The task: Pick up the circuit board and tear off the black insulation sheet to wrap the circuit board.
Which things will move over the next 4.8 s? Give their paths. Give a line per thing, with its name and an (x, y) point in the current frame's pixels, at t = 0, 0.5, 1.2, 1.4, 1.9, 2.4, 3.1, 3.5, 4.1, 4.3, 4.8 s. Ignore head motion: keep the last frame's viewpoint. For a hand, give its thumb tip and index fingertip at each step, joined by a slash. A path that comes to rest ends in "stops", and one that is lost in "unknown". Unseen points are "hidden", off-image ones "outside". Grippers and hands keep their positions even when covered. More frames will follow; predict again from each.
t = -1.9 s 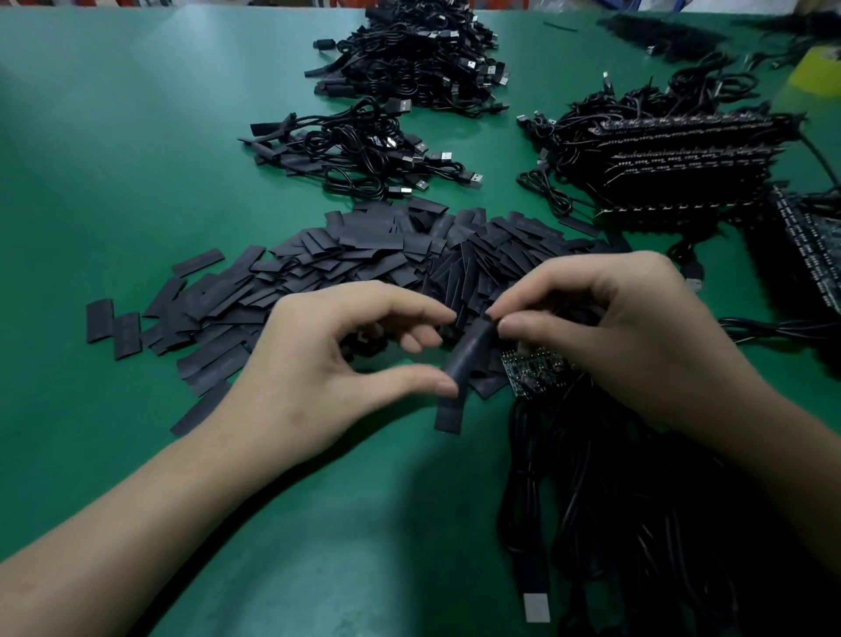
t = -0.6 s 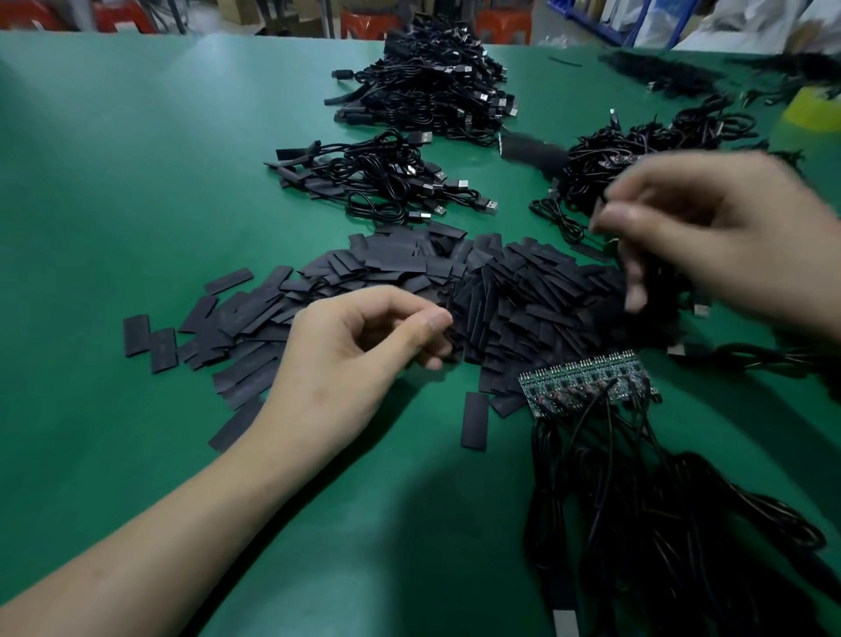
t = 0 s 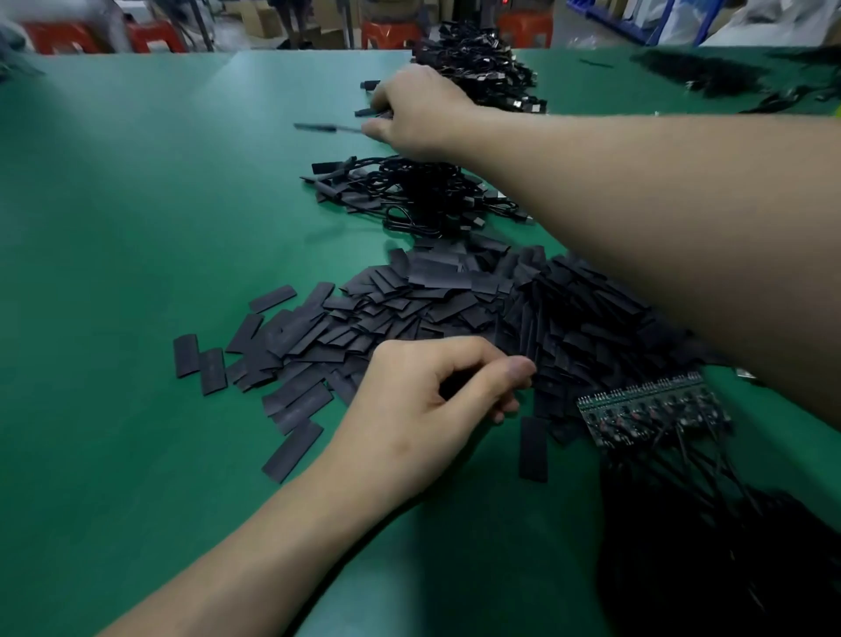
black USB cable with sleeved circuit board: (319, 127) (349, 172) stops
green circuit board panel with black cables: (650, 411) (650, 411) (634, 377) (622, 378) (617, 396) (630, 400) (651, 382) (647, 373) (641, 357) stops
small circuit board with black USB cable: hidden hidden hidden hidden hidden (575, 402) (585, 370) (644, 306) (691, 263) (716, 261) (722, 306)
left hand: (516, 354)/(518, 386) (525, 360)/(526, 384) (598, 421)/(572, 426) (587, 402)/(569, 416) (569, 405)/(565, 401) (574, 403)/(579, 401) (605, 393)/(552, 437) (724, 540)/(721, 496) unknown
right hand: (363, 117)/(383, 105) (578, 366)/(562, 351) (582, 366)/(593, 354) (579, 370)/(587, 359) (572, 390)/(573, 385) (607, 397)/(604, 396) (578, 397)/(591, 399) (632, 311)/(659, 321) (697, 297)/(705, 293) (734, 297)/(730, 299) (717, 346)/(715, 331)

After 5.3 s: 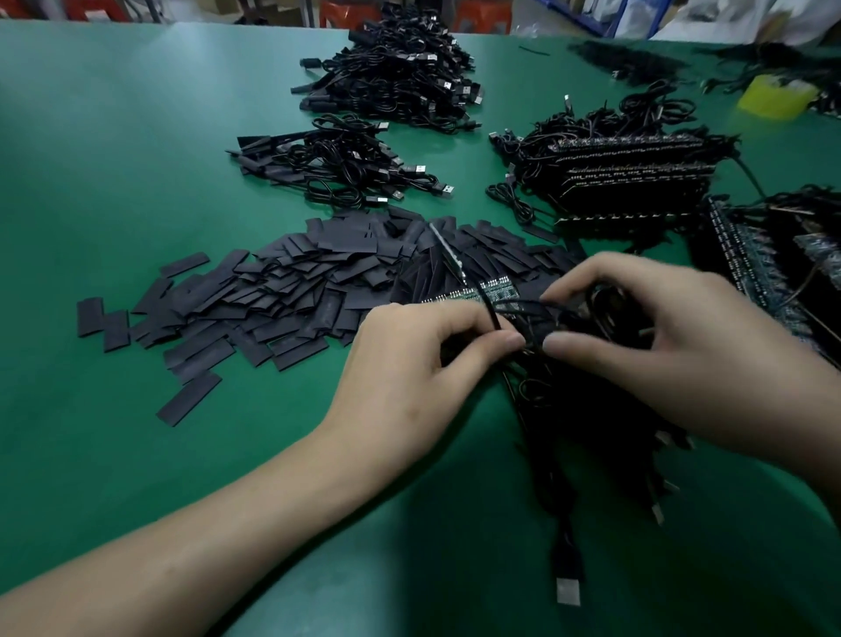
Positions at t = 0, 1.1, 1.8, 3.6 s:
small circuit board with black USB cable: (447, 251) (468, 165) (451, 271) (450, 344)
black insulation sleeve: (412, 390) (412, 390) (420, 376) (410, 347)
left hand: (516, 332)/(505, 357) (495, 292)/(523, 310) (428, 358)/(411, 354) (411, 352)/(409, 334)
right hand: (548, 350)/(543, 306) (471, 200)/(445, 262) (462, 281)/(464, 291) (463, 332)/(499, 369)

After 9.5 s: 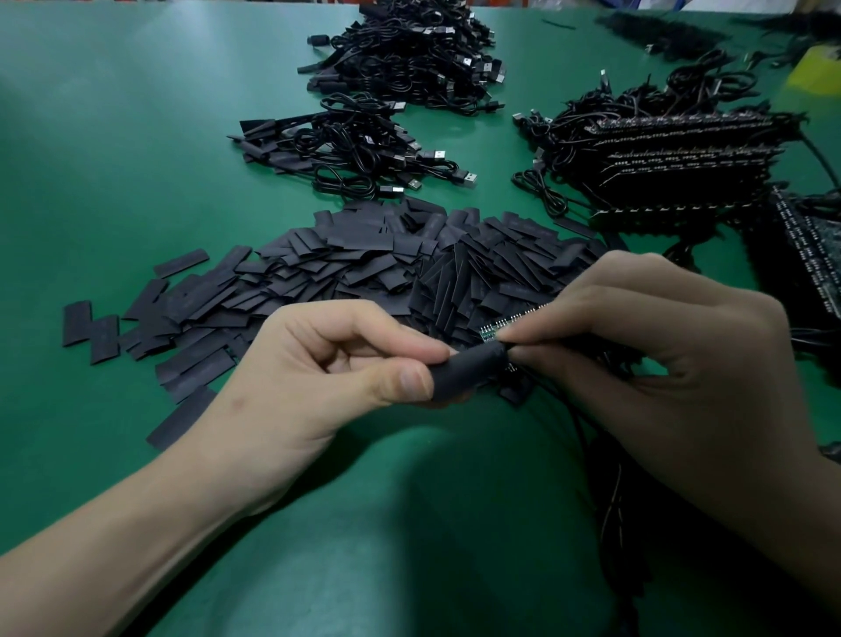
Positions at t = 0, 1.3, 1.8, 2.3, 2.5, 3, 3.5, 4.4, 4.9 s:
small circuit board with black USB cable: (484, 363) hidden hidden hidden (498, 430) (500, 423) (493, 381) (383, 75) (257, 114)
black insulation sleeve: (468, 370) hidden hidden hidden (495, 438) (498, 430) (489, 385) (376, 75) (250, 117)

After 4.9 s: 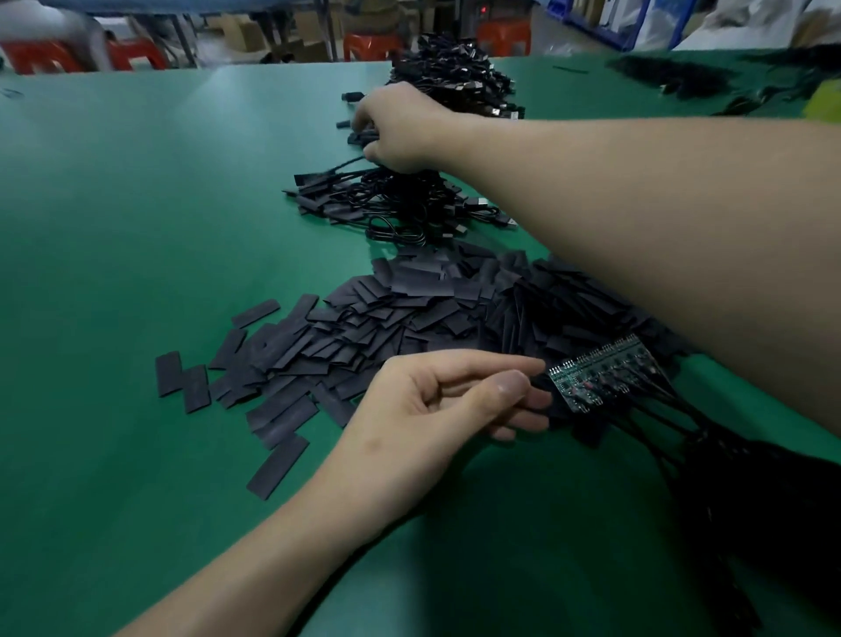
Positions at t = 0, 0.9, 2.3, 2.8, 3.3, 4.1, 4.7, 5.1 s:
green circuit board panel with black cables: (605, 374) (622, 360) (690, 391) (638, 409) stops
black insulation sleeve: (315, 177) (332, 169) stops
small circuit board with black USB cable: hidden hidden (654, 373) (661, 309) (668, 241) (591, 325) (589, 312) (588, 318)
black insulation sleeve: hidden hidden hidden hidden hidden hidden (559, 361) (523, 348)
left hand: (513, 379)/(542, 371) (577, 378)/(574, 367) (657, 394)/(651, 391) (678, 501)/(663, 476) (655, 431)/(636, 422) (526, 357)/(502, 368) (585, 379)/(554, 337) (542, 350)/(530, 324)
right hand: (372, 142)/(362, 120) (608, 369)/(621, 348) (649, 359)/(613, 336) unknown

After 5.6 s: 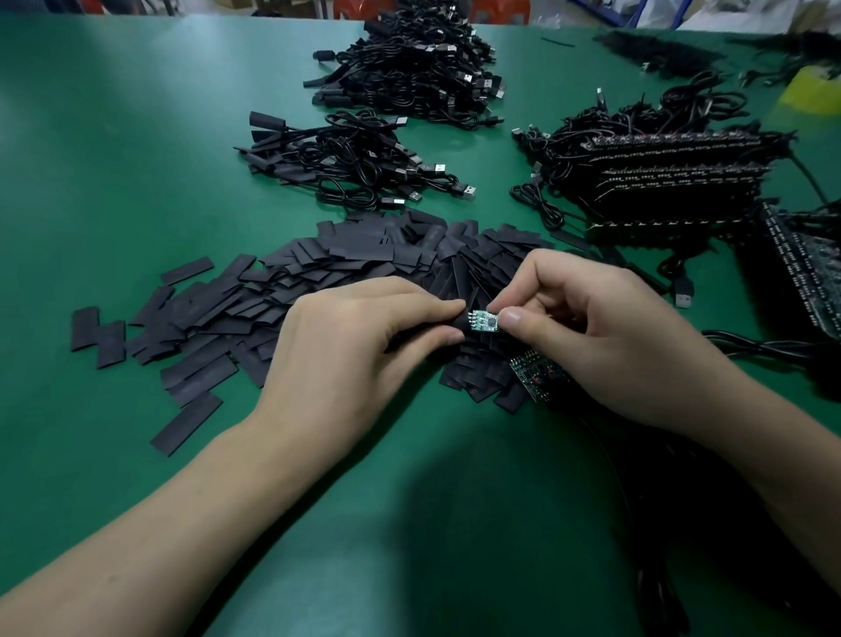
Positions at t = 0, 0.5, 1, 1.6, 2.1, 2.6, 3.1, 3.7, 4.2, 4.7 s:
small circuit board with black USB cable: (485, 320) (499, 329) (489, 323) (483, 323) (472, 319) (471, 318) (468, 306) (470, 314) (469, 304) (470, 313)
black insulation sleeve: (447, 323) (463, 337) (455, 320) (459, 325) (451, 320) (457, 318) (452, 306) (459, 315) (457, 303) (457, 313)
left hand: (459, 328)/(456, 302) (468, 344)/(471, 315) (463, 326)/(460, 296) (469, 331)/(470, 305) (467, 331)/(470, 305) (469, 324)/(473, 300) (466, 309)/(471, 283) (466, 317)/(470, 289) (469, 320)/(467, 284) (473, 320)/(475, 287)
right hand: (496, 316)/(502, 324) (509, 310)/(508, 327) (505, 316)/(512, 328) (502, 323)/(517, 317) (508, 312)/(501, 310) (506, 306)/(502, 306) (509, 302)/(505, 298) (508, 307)/(503, 313) (504, 305)/(500, 316) (505, 321)/(500, 330)

